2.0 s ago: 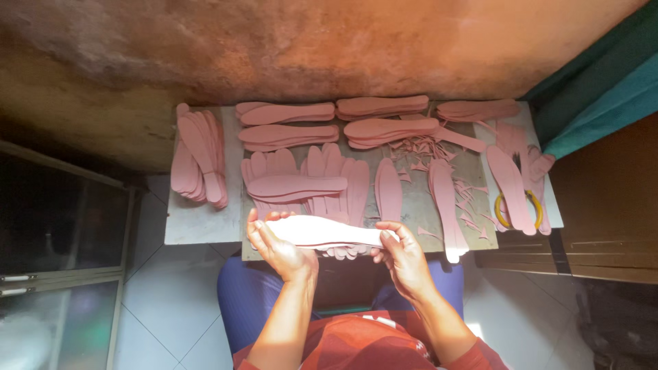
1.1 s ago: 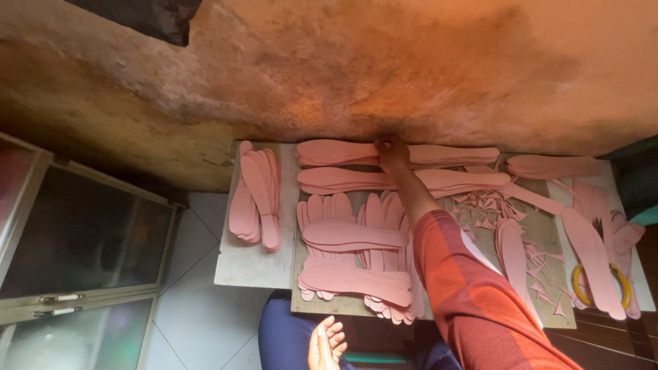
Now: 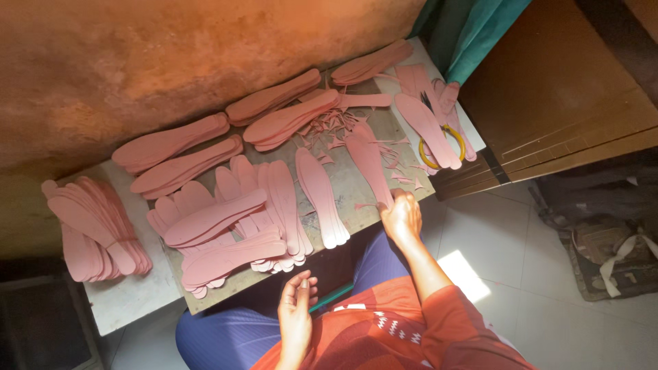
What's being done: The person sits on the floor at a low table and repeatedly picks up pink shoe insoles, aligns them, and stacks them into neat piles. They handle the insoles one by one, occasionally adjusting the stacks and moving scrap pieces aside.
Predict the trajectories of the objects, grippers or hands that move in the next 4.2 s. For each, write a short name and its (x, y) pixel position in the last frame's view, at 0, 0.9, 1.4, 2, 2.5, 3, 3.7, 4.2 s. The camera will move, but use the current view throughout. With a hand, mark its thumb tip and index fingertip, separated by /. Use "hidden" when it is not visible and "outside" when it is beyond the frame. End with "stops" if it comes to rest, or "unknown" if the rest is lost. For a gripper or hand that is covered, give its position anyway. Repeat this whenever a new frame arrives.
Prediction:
stack of pink insoles: (371, 170) (361, 193) (358, 231) (349, 280) (254, 267) (221, 256) (192, 164) (189, 168)
left hand: (305, 284)/(309, 274) (378, 200)/(375, 192) (370, 238)/(370, 230) (361, 267)/(362, 257) (208, 264)/(220, 254) (179, 266)/(197, 247) (132, 161)/(113, 157) (192, 211)/(175, 199)
right hand: (380, 203)/(392, 193) (375, 228)/(362, 217) (384, 221)/(380, 219) (341, 235)/(324, 223) (299, 296)/(310, 241) (282, 241)/(276, 227) (216, 137)/(218, 138) (325, 167)/(327, 160)

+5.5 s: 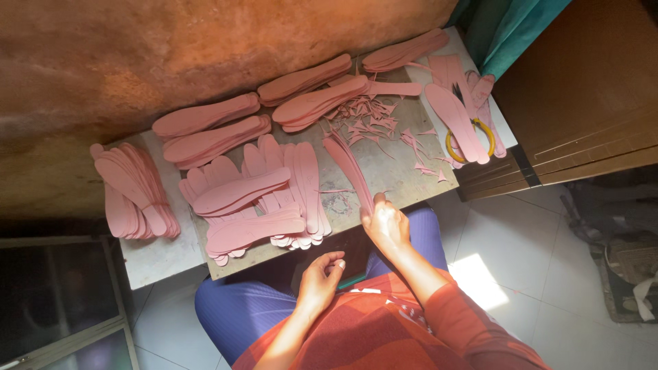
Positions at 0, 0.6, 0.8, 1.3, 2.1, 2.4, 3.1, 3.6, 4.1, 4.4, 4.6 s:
stack of pink insoles: (352, 175) (348, 233) (366, 247) (327, 230) (307, 172) (308, 76) (302, 77) stops
stack of pink insoles: (255, 230) (255, 230) (255, 230) (255, 230) (255, 230) (255, 230) (255, 230) (258, 231) (380, 185) (399, 180) (398, 183)
left hand: (342, 264)/(341, 254) (353, 218)/(358, 196) (382, 243)/(379, 210) (292, 205)/(298, 194) (276, 178)/(281, 166) (305, 219)/(303, 204) (284, 243)/(282, 240) (270, 241)/(263, 237) (362, 201)/(328, 170) (369, 197)/(365, 175) (361, 194)/(361, 181)
right hand: (362, 207)/(377, 204) (361, 277)/(354, 273) (424, 210)/(398, 195) (374, 232)/(365, 215) (361, 156)/(358, 147) (344, 57)/(339, 54) (294, 202)/(300, 188) (306, 224)/(306, 217) (414, 185)/(416, 176) (422, 186)/(423, 176) (424, 188)/(424, 178)

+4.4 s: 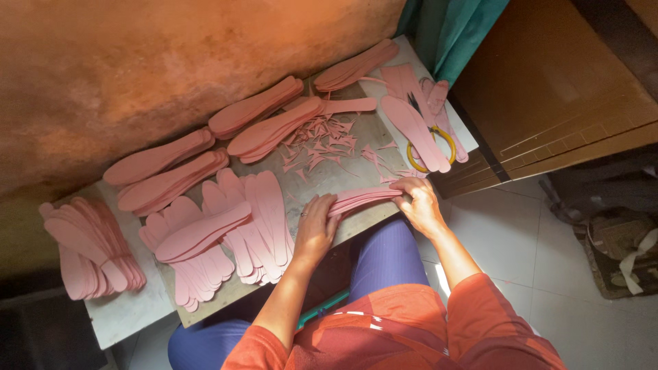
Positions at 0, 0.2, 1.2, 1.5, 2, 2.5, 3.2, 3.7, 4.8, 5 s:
stack of pink insoles: (364, 198) (364, 200) (347, 199) (301, 152) (266, 128) stops
stack of pink insoles: (204, 232) (204, 232) (204, 232) (204, 232) (204, 232) (211, 223) (344, 204) (354, 200) (360, 56) (371, 47)
left hand: (339, 216)/(332, 194) (331, 213)/(330, 201) (321, 211)/(316, 188) (264, 157)/(252, 144) (228, 138)/(221, 140) (191, 229)/(179, 215) (306, 220)/(309, 205) (324, 215)/(327, 196) (343, 204)/(330, 185) (348, 205)/(334, 190)
right hand: (392, 198)/(391, 187) (394, 199)/(393, 189) (389, 193)/(376, 178) (337, 125)/(335, 117) (297, 85)/(299, 82) (239, 210)/(248, 199) (385, 198)/(387, 188) (389, 198)/(385, 185) (395, 26)/(394, 21) (412, 26)/(412, 21)

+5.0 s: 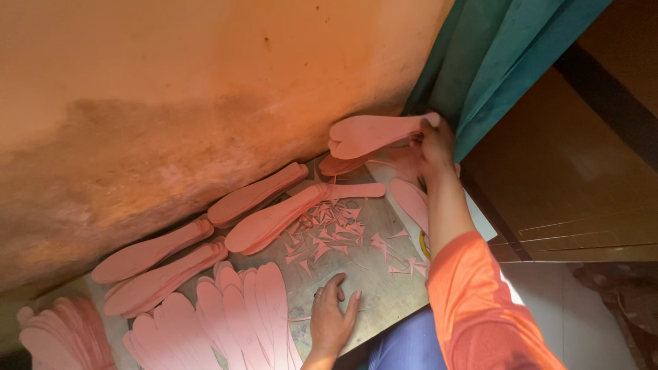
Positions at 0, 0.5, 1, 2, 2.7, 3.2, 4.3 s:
stack of pink insoles: (380, 133) (429, 311) (422, 319) (417, 281) (426, 275) (352, 327) outside
thin stack of pink insoles: (350, 162) (376, 143) (389, 146) (375, 156) stops
left hand: (358, 294)/(343, 275) (351, 169)/(346, 137) (357, 160)/(354, 149) (352, 184)/(352, 148) (383, 235)/(373, 206) (308, 313)/(298, 294) (327, 342)/(315, 323)
right hand: (422, 110)/(421, 104) (485, 306)/(486, 289) (476, 314)/(476, 297) (476, 272)/(474, 256) (474, 271)/(479, 248) (413, 332)/(409, 322) outside

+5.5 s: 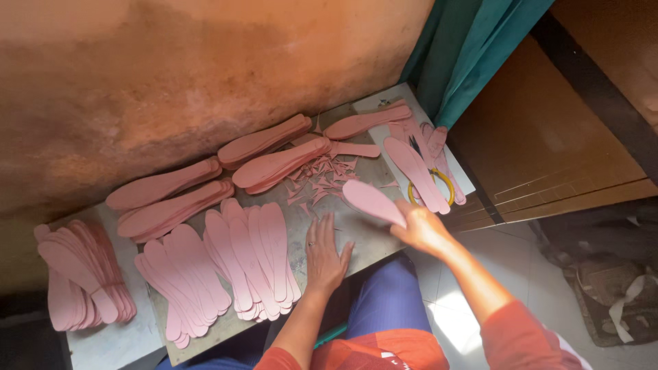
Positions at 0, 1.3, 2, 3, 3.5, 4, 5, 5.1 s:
stack of pink insoles: (380, 206) (356, 131) (372, 109) (364, 131) (361, 133) (362, 116) (357, 109) (357, 109)
thin stack of pink insoles: (367, 120) (367, 120) (343, 121) (357, 111) (357, 111) (357, 111) hidden hidden
left hand: (354, 240)/(329, 211) (354, 257)/(337, 226) (353, 256)/(337, 226) (352, 253)/(338, 225) (354, 253)/(339, 225) (354, 251)/(340, 225) (360, 245)/(341, 217) (359, 243)/(342, 213)
right hand: (394, 228)/(392, 212) (370, 144)/(362, 129) (382, 124)/(377, 106) (385, 132)/(368, 126) (380, 125)/(371, 125) (382, 116)/(369, 111) (331, 191)/(328, 177) (325, 234)/(322, 221)

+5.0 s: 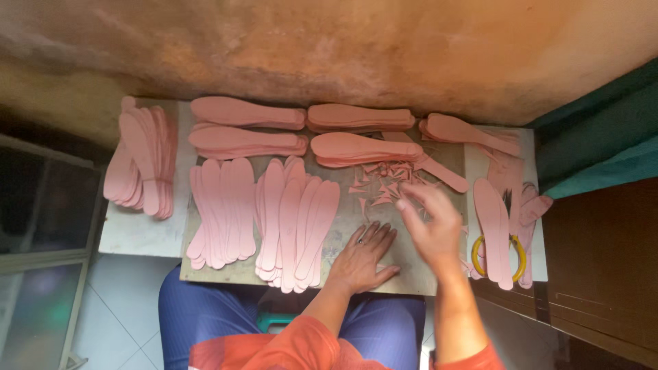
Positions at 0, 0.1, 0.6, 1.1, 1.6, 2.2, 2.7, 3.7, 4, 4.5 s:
large fanned bunch of pink insoles: (293, 223) (293, 223) (293, 223) (296, 217) (302, 214) (334, 221) (324, 208) (320, 234) (326, 226) (327, 228)
left hand: (396, 268)/(392, 230) (397, 265)/(395, 227) (372, 206)/(390, 192) (285, 230)/(265, 215) (298, 222)/(290, 222) (323, 248)/(303, 226) (315, 242)/(297, 207) (316, 263)/(300, 221) (317, 261)/(298, 218) (318, 265)/(304, 218)
right hand: (404, 206)/(408, 191) (375, 243)/(378, 229) (352, 315)/(357, 269) (305, 246)/(332, 224) (306, 251)/(321, 225) (319, 245)/(325, 245) (313, 245)/(326, 236) (334, 237)/(329, 225) (415, 243)/(408, 233) (341, 244)/(340, 229)

